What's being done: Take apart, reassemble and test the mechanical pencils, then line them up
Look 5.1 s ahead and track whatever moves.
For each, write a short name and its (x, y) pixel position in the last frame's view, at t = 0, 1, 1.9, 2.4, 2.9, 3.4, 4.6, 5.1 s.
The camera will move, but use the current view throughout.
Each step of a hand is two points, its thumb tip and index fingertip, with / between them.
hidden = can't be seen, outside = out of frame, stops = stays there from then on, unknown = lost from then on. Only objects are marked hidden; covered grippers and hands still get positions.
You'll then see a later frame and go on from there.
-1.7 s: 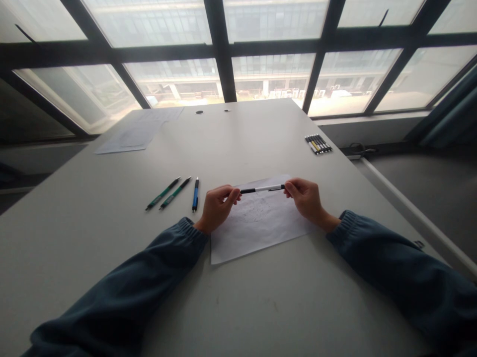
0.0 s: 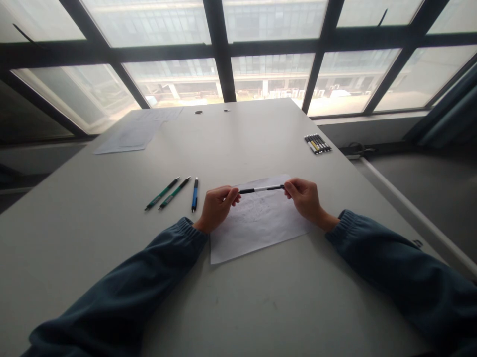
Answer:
left hand: (238, 189)/(239, 202) (237, 189)/(238, 203) (236, 189)/(237, 205) (237, 189)/(237, 205) (237, 189)/(237, 204) (237, 193)/(241, 179) (244, 196)/(244, 196) (244, 197)/(246, 194)
right hand: (285, 183)/(285, 192) (285, 182)/(285, 192) (285, 182)/(285, 192) (285, 182)/(284, 193) (281, 190)/(276, 176) (274, 195)/(272, 194) stops

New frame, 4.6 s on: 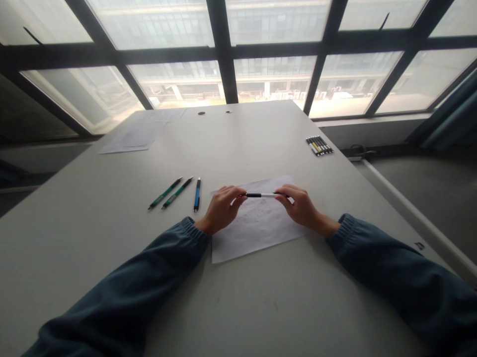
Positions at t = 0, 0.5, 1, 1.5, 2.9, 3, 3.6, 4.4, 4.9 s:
black and white pen barrel: (268, 195) (267, 195) (268, 193) (267, 196) (267, 193) (267, 193) (267, 195) (272, 191) (278, 186)
left hand: (246, 197)/(246, 197) (247, 198)/(248, 194) (246, 195)/(247, 193) (245, 195)/(240, 207) (246, 195)/(249, 188) (246, 195)/(249, 188) (244, 193)/(249, 190) (252, 200)/(253, 195) (248, 197)/(249, 197)
right hand: (276, 197)/(274, 197) (276, 196)/(275, 197) (277, 195)/(276, 195) (276, 198)/(275, 198) (276, 195)/(276, 195) (276, 195)/(276, 195) (276, 197)/(275, 197) (281, 191)/(278, 189) (288, 187)/(285, 184)

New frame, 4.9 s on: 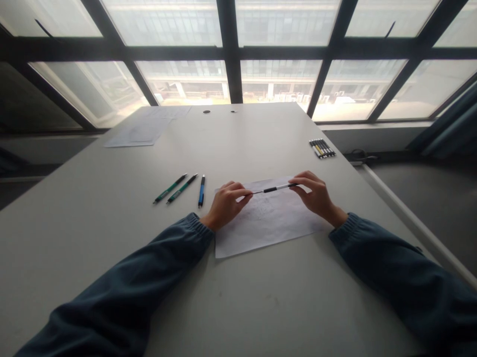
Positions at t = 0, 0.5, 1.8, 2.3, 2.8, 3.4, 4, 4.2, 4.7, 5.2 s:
black and white pen barrel: (282, 186) (295, 181) (276, 188) stops
thin pen refill: (258, 192) (269, 188) (258, 205) stops
left hand: (252, 196)/(253, 196) (250, 192)/(251, 192) (255, 200)/(260, 196) (251, 194)/(248, 192) (246, 194)/(250, 189) (231, 187)/(238, 180) (235, 185)/(239, 182) (235, 185)/(239, 181) (251, 197)/(257, 197) (252, 199)/(253, 203)
right hand: (291, 188)/(288, 184) (302, 180)/(301, 178) (280, 189)/(279, 186) (280, 189)/(281, 188) (287, 180)/(286, 188) (306, 176)/(298, 169) (303, 179)/(296, 176) (302, 179)/(296, 177) (292, 178)/(288, 177) (268, 207)/(269, 211)

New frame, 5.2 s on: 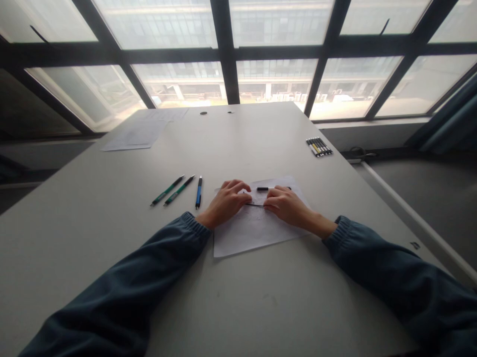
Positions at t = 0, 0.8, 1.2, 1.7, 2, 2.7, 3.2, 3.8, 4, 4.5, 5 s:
thin pen refill: (255, 205) (264, 188) (261, 189) (259, 194) (258, 194) (263, 186) (262, 188) (260, 191) stops
left hand: (249, 199)/(251, 203) (245, 189)/(243, 191) (247, 191)/(245, 192) (250, 197)/(250, 193) (251, 198)/(251, 190) (245, 194)/(246, 194) (244, 188)/(245, 187) (247, 192)/(248, 189) (248, 192)/(248, 189) (250, 196)/(251, 193) (250, 196)/(252, 195)
right hand: (265, 206)/(267, 210) (278, 188)/(276, 193) (275, 190)/(274, 195) (270, 196)/(269, 199) (271, 196)/(269, 200) (276, 189)/(275, 194) (276, 190)/(274, 194) (274, 192)/(272, 196) (274, 192)/(272, 196) stops

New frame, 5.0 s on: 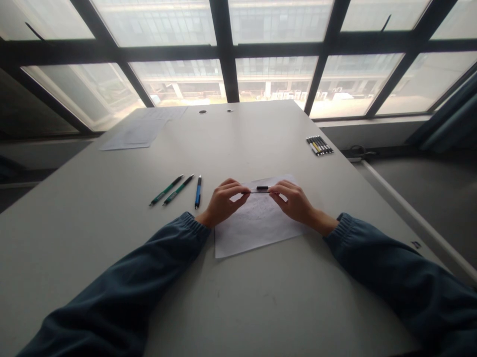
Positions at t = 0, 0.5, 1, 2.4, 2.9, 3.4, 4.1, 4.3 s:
thin pen refill: (259, 192) (257, 186) (254, 182) (250, 187) (250, 190) hidden hidden hidden
left hand: (249, 195)/(252, 194) (245, 190)/(246, 190) (242, 187)/(244, 187) (245, 189)/(247, 189) (248, 193)/(251, 189) (251, 196)/(249, 192) stops
right hand: (272, 194)/(267, 195) (280, 184)/(275, 180) (276, 190)/(274, 191) (274, 188)/(272, 189) (272, 191)/(270, 193) (271, 193)/(269, 195) stops

